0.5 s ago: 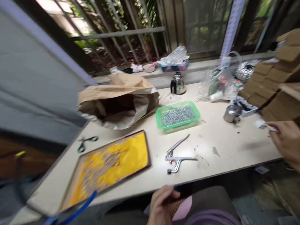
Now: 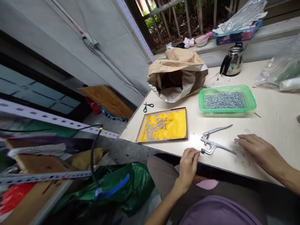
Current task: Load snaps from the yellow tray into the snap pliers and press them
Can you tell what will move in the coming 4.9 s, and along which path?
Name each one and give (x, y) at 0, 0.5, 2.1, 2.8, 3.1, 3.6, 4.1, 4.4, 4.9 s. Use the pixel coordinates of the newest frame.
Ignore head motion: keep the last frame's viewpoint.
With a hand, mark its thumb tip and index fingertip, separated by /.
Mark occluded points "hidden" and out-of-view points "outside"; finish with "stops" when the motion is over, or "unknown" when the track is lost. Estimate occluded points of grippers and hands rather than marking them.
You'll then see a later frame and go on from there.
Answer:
silver snap pliers: (213, 142) (213, 142) hidden (212, 140) (215, 142) (215, 142) (225, 141) (225, 139) (213, 138)
left hand: (197, 153)/(201, 153) (169, 129)/(171, 130) (179, 126)/(180, 127) (207, 147)/(203, 151) (207, 152)/(204, 155) (205, 150)/(203, 153) (222, 149)/(224, 136) (225, 143)/(222, 142) (239, 162)/(235, 147)

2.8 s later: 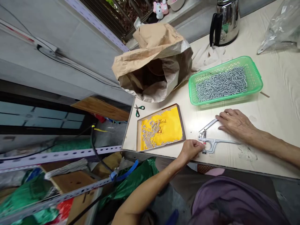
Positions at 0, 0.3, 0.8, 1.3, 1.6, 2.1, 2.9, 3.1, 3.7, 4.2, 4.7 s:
silver snap pliers: (211, 137) (213, 141) (214, 142) (225, 139) (225, 137) (210, 139) (205, 146) (205, 146) (209, 138) (212, 139) (212, 142)
left hand: (206, 145)/(204, 149) (207, 151)/(205, 154) (206, 149)/(204, 152) (224, 144)/(224, 129) (226, 138)/(223, 136) (243, 158)/(238, 141) (157, 128)/(158, 130) (158, 128)/(159, 129) (196, 143)/(194, 144) (208, 148)/(204, 151) (209, 152)/(205, 156)
right hand: (218, 125)/(217, 119) (223, 145)/(217, 120) (226, 143)/(219, 125) (227, 142)/(227, 130) (229, 133)/(229, 137) (225, 118)/(227, 119) (200, 122)/(196, 124) (213, 108)/(208, 102) (226, 141)/(227, 146) (229, 142)/(226, 147) (222, 142)/(215, 123)

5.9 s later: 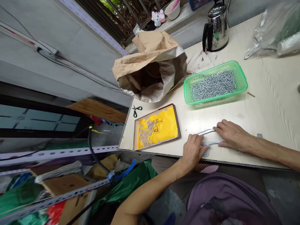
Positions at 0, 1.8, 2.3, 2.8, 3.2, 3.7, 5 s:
silver snap pliers: (209, 139) (209, 137) (207, 137) (207, 138) (207, 139) (206, 139) (215, 131)
left hand: (207, 145)/(204, 137) (156, 140)/(159, 140) (193, 141)/(194, 143) (199, 145)/(198, 147) (199, 149)/(200, 151) (198, 150)/(200, 153) (217, 132)/(213, 127)

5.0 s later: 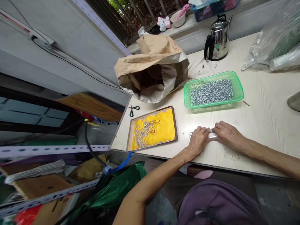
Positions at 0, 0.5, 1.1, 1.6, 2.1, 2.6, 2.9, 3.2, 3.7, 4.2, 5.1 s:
silver snap pliers: (211, 135) (200, 138) (196, 145) (200, 141) (203, 138) (203, 140) (202, 140) (203, 140) (210, 137) (212, 137) (205, 129)
left hand: (212, 137)/(210, 131) (227, 158)/(223, 143) (149, 131)/(152, 132) (151, 128)/(154, 129) (195, 144)/(193, 147) (198, 149)/(193, 152) (199, 148)/(194, 152) (197, 148)/(194, 150) (213, 144)/(212, 129) (213, 140)/(212, 132) unknown
right hand: (213, 135)/(214, 133) (210, 122)/(209, 124) (194, 123)/(190, 123) unknown

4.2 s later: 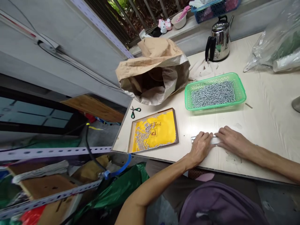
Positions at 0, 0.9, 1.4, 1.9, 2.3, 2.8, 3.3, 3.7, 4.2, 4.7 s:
silver snap pliers: (214, 139) (206, 132) (207, 143) (206, 143) (205, 143) (206, 143) (205, 142) (205, 142) (215, 140) (217, 138)
right hand: (217, 138)/(217, 139) (188, 150)/(191, 154) unknown

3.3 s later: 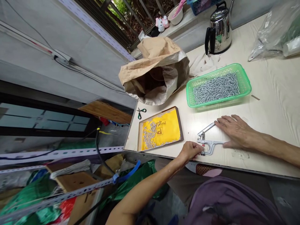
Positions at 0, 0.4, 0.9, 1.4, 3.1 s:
silver snap pliers: (210, 139) (210, 139) (221, 135) (222, 134) (208, 139)
left hand: (206, 147)/(202, 152) (205, 145)/(202, 145) (222, 144)/(220, 128) (223, 138)/(222, 130) (160, 125)/(163, 125)
right hand: (220, 141)/(214, 124) (223, 140)/(219, 131) (225, 141)/(222, 131) (224, 136)/(223, 131) (220, 141)/(219, 139)

